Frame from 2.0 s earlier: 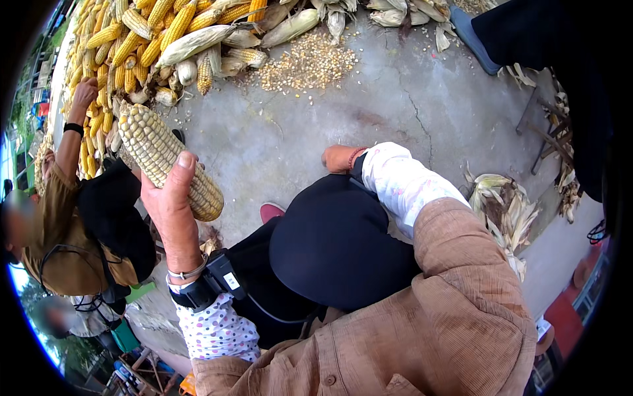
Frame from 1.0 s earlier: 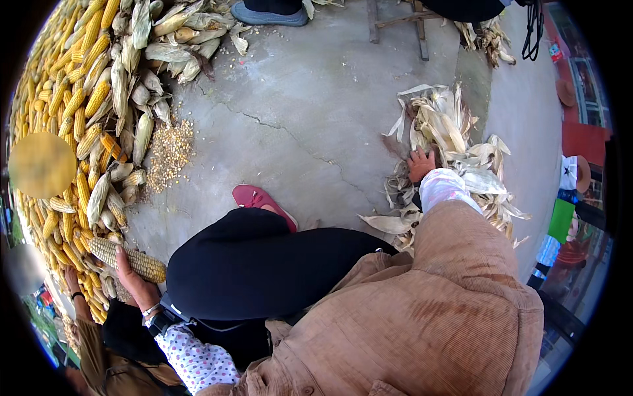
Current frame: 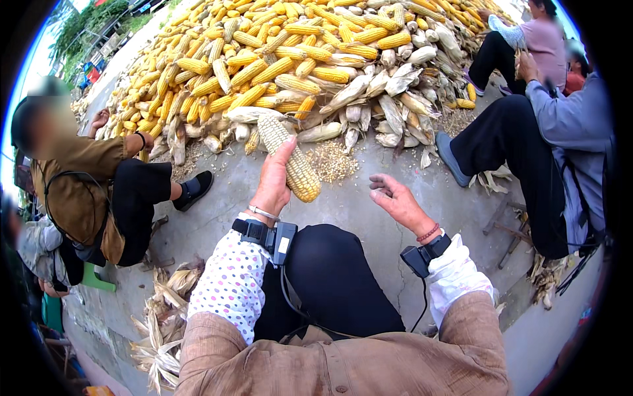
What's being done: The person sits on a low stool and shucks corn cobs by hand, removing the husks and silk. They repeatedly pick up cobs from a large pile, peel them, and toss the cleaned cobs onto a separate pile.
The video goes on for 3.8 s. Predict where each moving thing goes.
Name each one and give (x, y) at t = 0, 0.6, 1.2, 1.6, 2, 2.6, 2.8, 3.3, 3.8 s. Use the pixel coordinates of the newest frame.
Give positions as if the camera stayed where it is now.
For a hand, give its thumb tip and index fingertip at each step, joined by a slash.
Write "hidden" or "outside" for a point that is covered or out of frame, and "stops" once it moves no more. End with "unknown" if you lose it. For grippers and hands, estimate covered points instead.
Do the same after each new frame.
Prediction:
pale shucked corn cob: (289, 157) (401, 251) hidden hidden hidden hidden hidden hidden hidden
small orange corn cob: (306, 107) (306, 107) (306, 107) (306, 107) (306, 107) (309, 119) (308, 118) (343, 166) (379, 222)
left hand: (291, 141)/(296, 142) (304, 158)/(288, 151) (286, 162)/(272, 154) (296, 177)/(287, 164) (285, 188)/(277, 174) (285, 178)/(278, 170) (291, 181)/(283, 171) (289, 189)/(279, 177) (297, 189)/(286, 176)
right hand: (372, 196)/(373, 178) (388, 247)/(390, 250) (355, 150)/(359, 146) (358, 176)/(360, 174) (320, 108)/(330, 96) (319, 106)/(326, 93) (315, 106)/(321, 94) (353, 158)/(352, 153) (378, 203)/(379, 199)

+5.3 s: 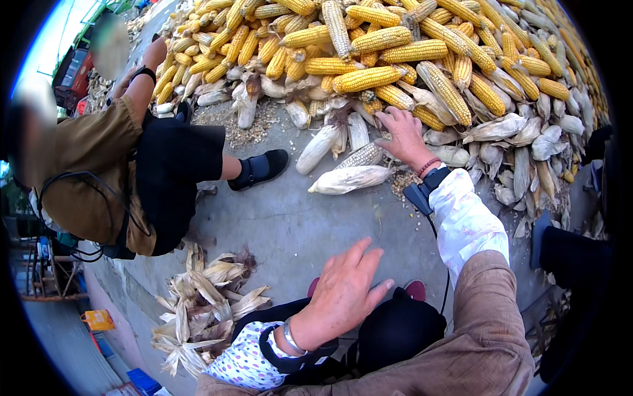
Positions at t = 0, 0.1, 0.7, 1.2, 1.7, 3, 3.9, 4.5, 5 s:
short yellow corn cob: (394, 96) hidden hidden hidden (393, 178) (419, 236) hidden hidden hidden
golden yellow corn cob: (368, 78) (368, 78) (366, 85) (374, 128) (422, 114) stops
long pale yellow corn cob: (444, 93) (444, 93) (444, 93) (444, 93) (444, 93) (444, 93) (452, 129) (443, 130) (390, 225)
right hand: (390, 137)/(379, 111) (391, 106)/(382, 78) (387, 103)/(376, 72) (393, 155)/(385, 134) (400, 194)/(402, 180) (423, 244)/(417, 239) (464, 165)/(470, 153) (439, 157)/(440, 150) (397, 273)/(395, 237)

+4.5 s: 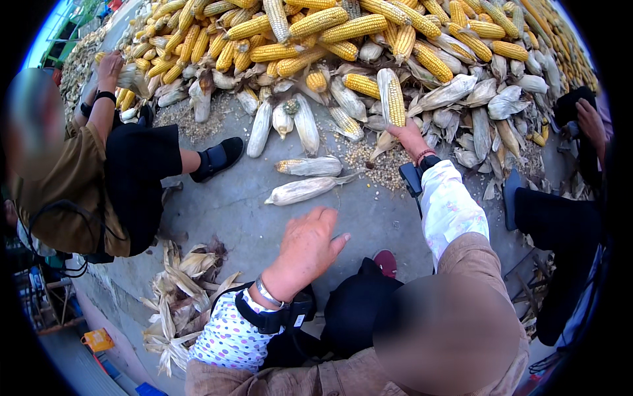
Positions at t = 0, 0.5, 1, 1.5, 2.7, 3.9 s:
long pale yellow corn cob: (392, 99) (338, 192) (343, 185) (329, 210) (318, 211) (340, 182)
thin strip of corn husk: hidden hidden (313, 175) (294, 208) (290, 200) (266, 220)
left hand: (344, 238)/(333, 214) (336, 189)/(326, 181) (321, 182)/(318, 174) (266, 160)/(280, 174) (246, 147)/(255, 164) (283, 166)/(280, 181)
right hand: (389, 125)/(391, 119) (352, 240)/(348, 205) (352, 225)/(352, 196) (351, 243)/(341, 218) (327, 241)/(313, 221) (340, 201)/(340, 184)

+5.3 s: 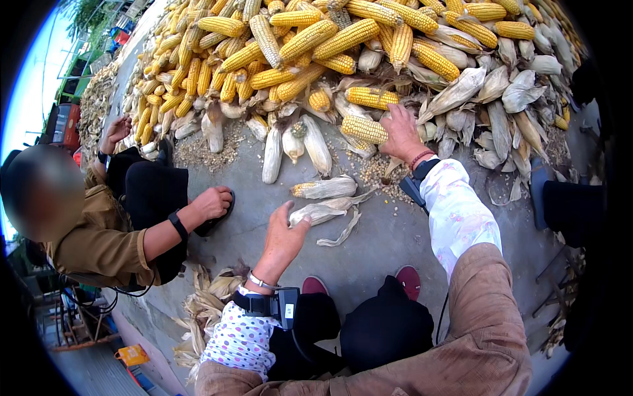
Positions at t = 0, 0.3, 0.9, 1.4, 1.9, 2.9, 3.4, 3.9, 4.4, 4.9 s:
greyish corn cob with yellow tip: (324, 188) (324, 188) (324, 188) (324, 188) (324, 188) (324, 188) (325, 186) (341, 210) (345, 245) (341, 239)
golden yellow corn cob: (372, 97) (366, 94) (374, 147) (434, 272) hidden hidden hidden hidden hidden hidden
long pale yellow corn cob: (366, 130) (363, 120) (394, 148) (448, 252) (457, 301) hidden hidden hidden hidden hidden
bunch of greyish husk leaves: hidden hidden hidden hidden hidden hidden hidden hidden (365, 195) (377, 188)
left hand: (306, 218)/(290, 203) (304, 227)/(292, 208) (324, 239)/(311, 217) (362, 272)/(348, 243) (375, 270)/(360, 238) (259, 263)/(242, 243) (273, 265)/(256, 245) (317, 227)/(296, 206) (335, 207)/(343, 202) (331, 213)/(334, 205)
right hand: (384, 145)/(383, 127) (383, 136)/(376, 111) (404, 155)/(382, 145) (451, 259)/(440, 250) (454, 294)/(450, 293) (368, 208)/(363, 200) (345, 199)/(351, 183) (369, 215)/(368, 205) (385, 230)/(381, 215) (384, 207)/(376, 197)

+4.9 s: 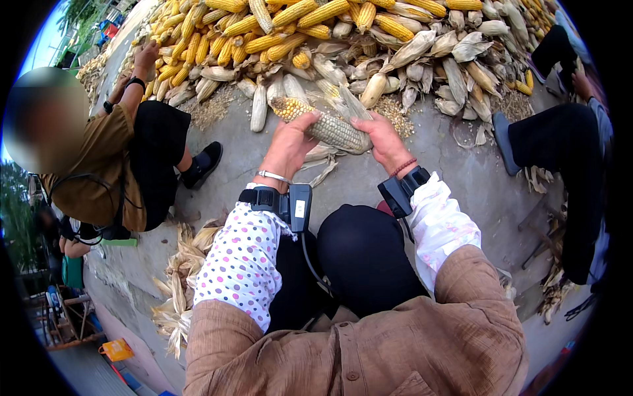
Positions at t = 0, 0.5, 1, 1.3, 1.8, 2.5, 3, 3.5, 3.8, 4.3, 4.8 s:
greyish corn cob with yellow tip: (321, 126) (329, 122) (304, 133) (301, 126) (311, 121) (305, 120) (318, 117) (330, 119) (350, 121) (403, 189) hidden
bunch of greyish husk leaves: (348, 102) (399, 84) (355, 63) (375, 92) (341, 117) (361, 105) (395, 129) hidden hidden hidden hidden
left hand: (312, 113)/(314, 111) (306, 111)/(316, 117) (302, 113)/(313, 115) (299, 107)/(302, 107) (303, 105)/(312, 101) (310, 106)/(296, 106) (336, 118)/(312, 101) (346, 115)/(324, 103) (365, 115)/(343, 102) (338, 117)/(312, 107) (320, 118)/(292, 102)
right hand: (355, 115)/(349, 112) (398, 92)/(392, 96) (365, 82)/(359, 95) (378, 104)/(376, 113) (341, 126)/(326, 130) (352, 121)/(351, 125) (397, 153)/(396, 152) (459, 271)/(466, 264) (386, 163)/(384, 140) (407, 193)/(406, 195) outside

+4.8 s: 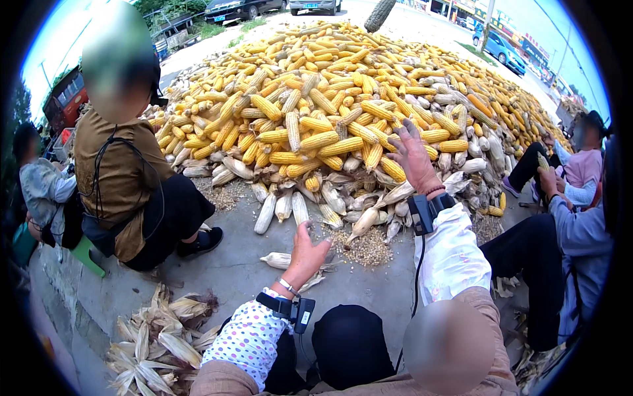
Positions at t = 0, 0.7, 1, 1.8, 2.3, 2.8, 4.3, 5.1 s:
corn ear in whitish husk: (279, 260) (290, 262) (293, 263) (366, 238) (355, 255) (346, 244) (364, 236) (341, 236)
left hand: (329, 240)/(308, 222) (277, 228)/(255, 218) (281, 228)/(263, 218) (365, 244)/(362, 228) (357, 232)/(356, 227) (350, 229)/(349, 222) (338, 232)/(328, 208) (349, 241)/(342, 222)
right hand: (403, 141)/(399, 134) (318, 271)/(317, 264) (320, 272)/(322, 271) (373, 234)/(372, 227) (364, 230)/(364, 225) (354, 226)/(351, 221) (379, 212)/(376, 205) (359, 212)/(355, 207)

